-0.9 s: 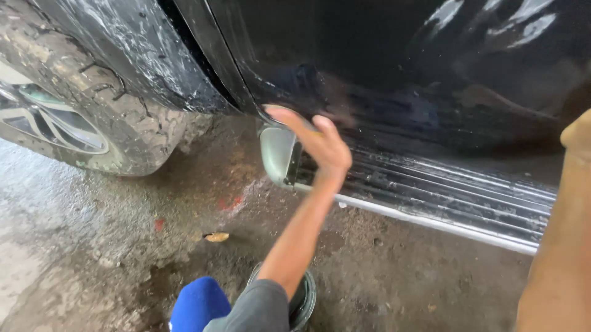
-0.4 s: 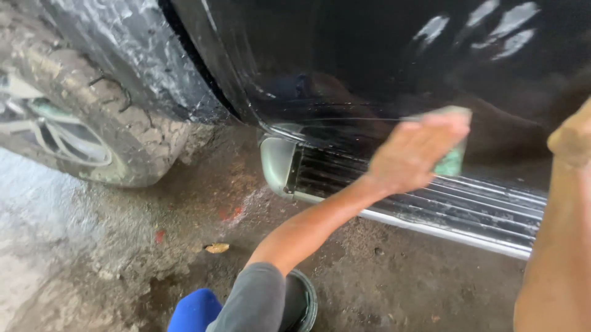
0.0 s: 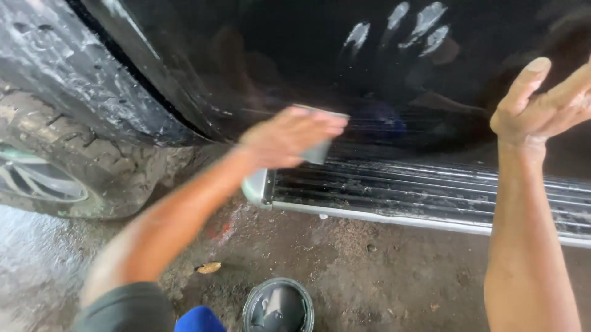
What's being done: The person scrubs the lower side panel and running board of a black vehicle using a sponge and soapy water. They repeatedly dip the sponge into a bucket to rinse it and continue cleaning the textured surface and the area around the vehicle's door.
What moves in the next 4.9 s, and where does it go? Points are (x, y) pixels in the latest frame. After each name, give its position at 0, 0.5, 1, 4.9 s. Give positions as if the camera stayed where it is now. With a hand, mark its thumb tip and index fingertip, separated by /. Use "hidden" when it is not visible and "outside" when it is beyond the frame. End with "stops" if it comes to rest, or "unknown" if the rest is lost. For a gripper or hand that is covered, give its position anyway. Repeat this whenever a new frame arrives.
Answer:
gray-green and yellow sponge: (318, 134) (292, 150) (264, 148) (219, 147)
left hand: (312, 139)/(347, 129) (290, 150)/(325, 148) (262, 158)/(297, 152) (245, 154)/(209, 132)

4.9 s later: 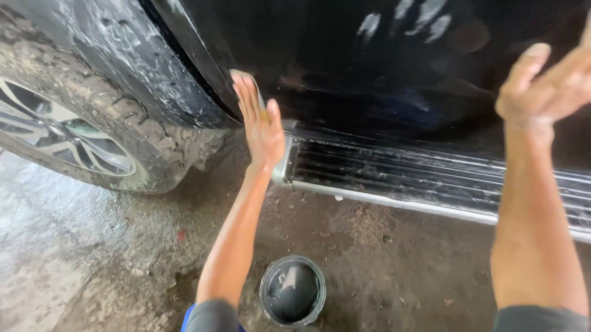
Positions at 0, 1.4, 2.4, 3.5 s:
gray-green and yellow sponge: (251, 95) (336, 276) hidden (457, 110)
left hand: (273, 103)/(244, 81) (314, 257)/(321, 262) (352, 54)/(344, 22) (327, 75)/(320, 35)

